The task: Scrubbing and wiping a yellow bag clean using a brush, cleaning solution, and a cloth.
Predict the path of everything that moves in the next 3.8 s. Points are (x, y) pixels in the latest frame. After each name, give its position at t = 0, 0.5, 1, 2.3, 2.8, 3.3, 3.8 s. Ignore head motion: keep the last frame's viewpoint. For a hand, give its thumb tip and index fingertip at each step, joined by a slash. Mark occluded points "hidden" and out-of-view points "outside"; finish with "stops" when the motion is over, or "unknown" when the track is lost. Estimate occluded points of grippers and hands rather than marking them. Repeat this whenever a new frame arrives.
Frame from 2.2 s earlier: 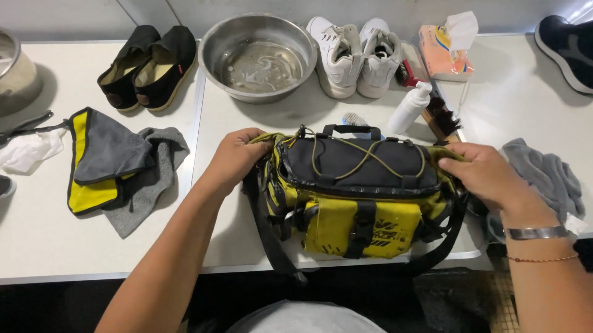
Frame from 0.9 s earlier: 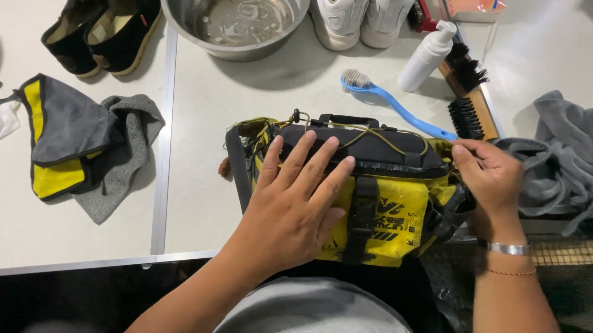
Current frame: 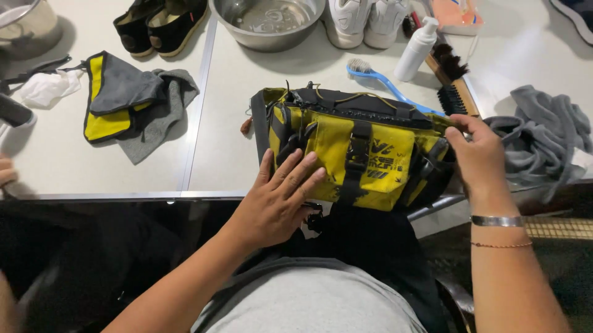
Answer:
yellow and black waist bag: (357, 150) (354, 148) (356, 151) (353, 152) (328, 141) (337, 140) (338, 118)
left hand: (309, 208)/(324, 170) (297, 200)/(321, 170) (291, 198)/(319, 173) (284, 144)/(273, 106) (265, 120)/(258, 86) (345, 160)/(363, 115) (407, 153)/(420, 133)
right hand: (450, 128)/(450, 116) (435, 160)/(449, 127) (427, 158)/(446, 130) (442, 163)/(440, 130) (398, 169)/(402, 136) (403, 147)/(408, 137) (412, 147)/(412, 132)

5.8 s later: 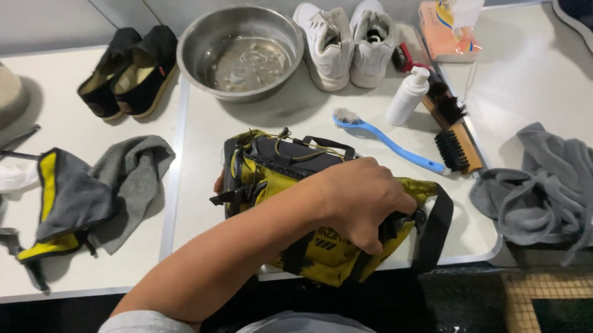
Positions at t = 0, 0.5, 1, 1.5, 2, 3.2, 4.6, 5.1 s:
yellow and black waist bag: (315, 208) (314, 212) (313, 209) (345, 214) (346, 145) (237, 124) (238, 112) (240, 129)
white foam pump bottle: (408, 97) (408, 97) (408, 97) (408, 97) (408, 97) (408, 97) (437, 156) (385, 173)
left hand: (377, 248)/(386, 217) (369, 244)/(391, 218) (371, 240)/(385, 218) (399, 220)/(417, 192) (338, 113)/(325, 71) (222, 48)/(285, 40) (260, 70)/(284, 93) (262, 75)/(292, 95)

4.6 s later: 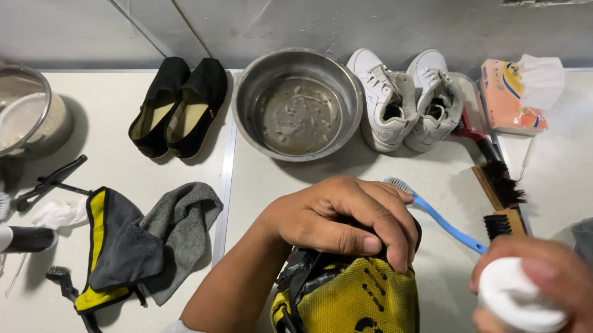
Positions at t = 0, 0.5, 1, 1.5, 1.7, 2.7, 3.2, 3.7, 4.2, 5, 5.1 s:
yellow and black waist bag: (350, 287) (348, 300) (346, 305) (347, 308) (347, 310) (350, 322) (374, 253) (368, 233) (367, 230) (364, 234) (364, 235)
white foam pump bottle: (519, 296) (462, 305) (455, 298) (456, 314) (548, 269) (481, 187) stops
blue long-handled brush: (437, 217) (437, 217) (437, 217) (437, 217) (437, 217) (437, 217) (437, 217) (435, 218) (580, 283) (531, 240) (509, 271)
left hand: (379, 248)/(397, 268) (380, 251)/(401, 263) (379, 248)/(402, 261) (381, 246)/(404, 259) (380, 243)/(402, 257) (355, 239)/(390, 207) (384, 184)/(430, 176) (385, 164)/(428, 153) (387, 158)/(422, 164) (393, 161)/(423, 167) (393, 166)/(424, 174)
right hand: (479, 280)/(489, 281) (442, 310)/(435, 277) (440, 320)/(426, 267) outside/(434, 289) (483, 258)/(506, 249) (427, 301)/(416, 275) (353, 297)/(428, 297) (425, 227)/(430, 208) (576, 284)/(545, 302) (509, 238)/(532, 269) (493, 260)/(515, 291)

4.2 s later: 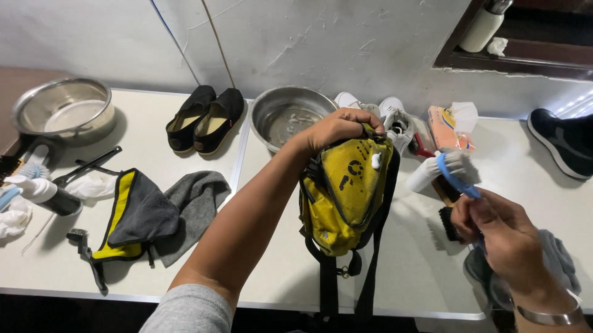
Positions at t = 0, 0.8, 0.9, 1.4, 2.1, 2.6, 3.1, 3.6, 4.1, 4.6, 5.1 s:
yellow and black waist bag: (347, 190) (345, 195) (344, 194) (345, 197) (345, 199) (348, 201) (348, 204) (349, 207) (349, 212) (347, 214) (348, 218)
blue long-handled brush: (474, 194) (444, 171) (434, 191) (441, 184) (434, 201) (432, 216) (438, 209) (437, 213) (436, 212) (431, 220) (433, 227)
left hand: (359, 135)/(381, 139) (363, 138)/(382, 143) (363, 140)/(383, 146) (365, 143)/(384, 149) (365, 147)/(385, 153) (370, 148)/(389, 156) (369, 153)/(387, 159) (370, 156)/(388, 163) (373, 159)/(391, 167) (371, 161)/(388, 169) (372, 166)/(389, 174)
right hand: (473, 197)/(464, 223) (435, 177)/(451, 198) (427, 191)/(443, 212) (428, 190)/(442, 213) (423, 201)/(444, 219) (418, 211)/(437, 225) (432, 207)/(445, 233) (426, 214)/(449, 232) (424, 214)/(450, 228) (417, 223)/(443, 237) (420, 226)/(450, 241)

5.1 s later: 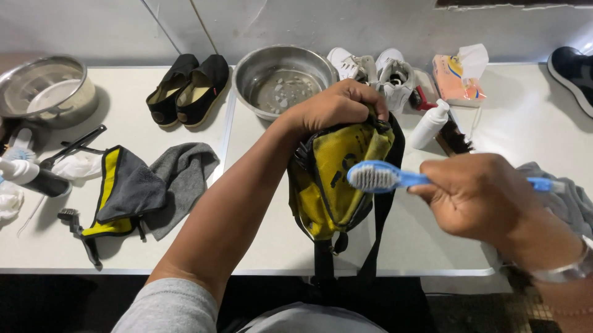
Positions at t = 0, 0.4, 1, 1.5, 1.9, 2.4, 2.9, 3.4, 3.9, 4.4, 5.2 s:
yellow and black waist bag: (339, 178) (333, 182) (332, 185) (334, 184) (336, 185) (332, 191) (320, 198) (328, 197) (331, 198) stops
blue long-handled brush: (435, 180) (447, 170) (449, 175) (450, 165) (429, 206) (431, 212) (437, 214) (432, 205) (430, 212) (430, 219) (437, 230)
left hand: (362, 117)/(382, 124) (358, 121)/(379, 128) (356, 127)/(378, 133) (358, 127)/(379, 132) (361, 130)/(383, 135) (352, 144)/(374, 146) (335, 149)/(359, 152) (346, 146)/(369, 149) (351, 146)/(374, 150) (351, 146)/(375, 149) (357, 146)/(380, 150)
right hand: (419, 179)/(453, 192) (428, 176)/(458, 195) (435, 179)/(462, 199) (434, 176)/(459, 196) (413, 201)/(443, 221) (415, 209)/(449, 227) (421, 204)/(457, 226) (414, 201)/(444, 223) (412, 207)/(442, 227) (410, 214)/(441, 232) (414, 219)/(440, 236)

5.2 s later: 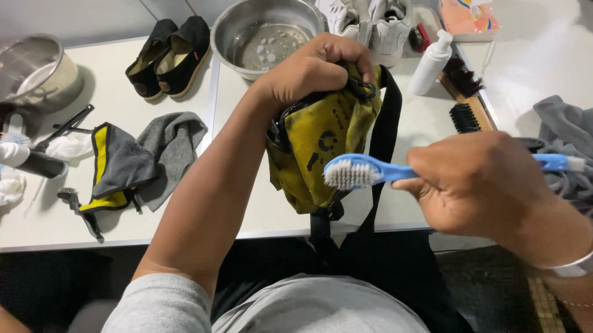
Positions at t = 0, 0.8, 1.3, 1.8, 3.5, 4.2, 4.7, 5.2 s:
yellow and black waist bag: (321, 146) (321, 145) (320, 149) (319, 147) (313, 129) (295, 142) (290, 128) (302, 116)
blue long-handled brush: (434, 170) (429, 173) (446, 147) (453, 125) (399, 109) stops
grey microfiber cloth: (563, 139) (563, 139) (563, 139) (563, 139) (497, 84) (347, 118) (349, 149) (315, 166)
left hand: (341, 85)/(369, 88) (338, 86)/(367, 89) (339, 86)/(365, 90) (339, 86)/(365, 91) (324, 58)/(342, 56) (319, 59)/(332, 61) (312, 63)/(330, 64) (317, 63)/(332, 66)
right hand: (411, 164)/(440, 181) (411, 169)/(437, 183) (416, 155)/(449, 168) (422, 151)/(450, 169) (492, 100)/(554, 13) (364, 119)/(359, 60) (376, 145)/(370, 85) (341, 156)/(331, 111)

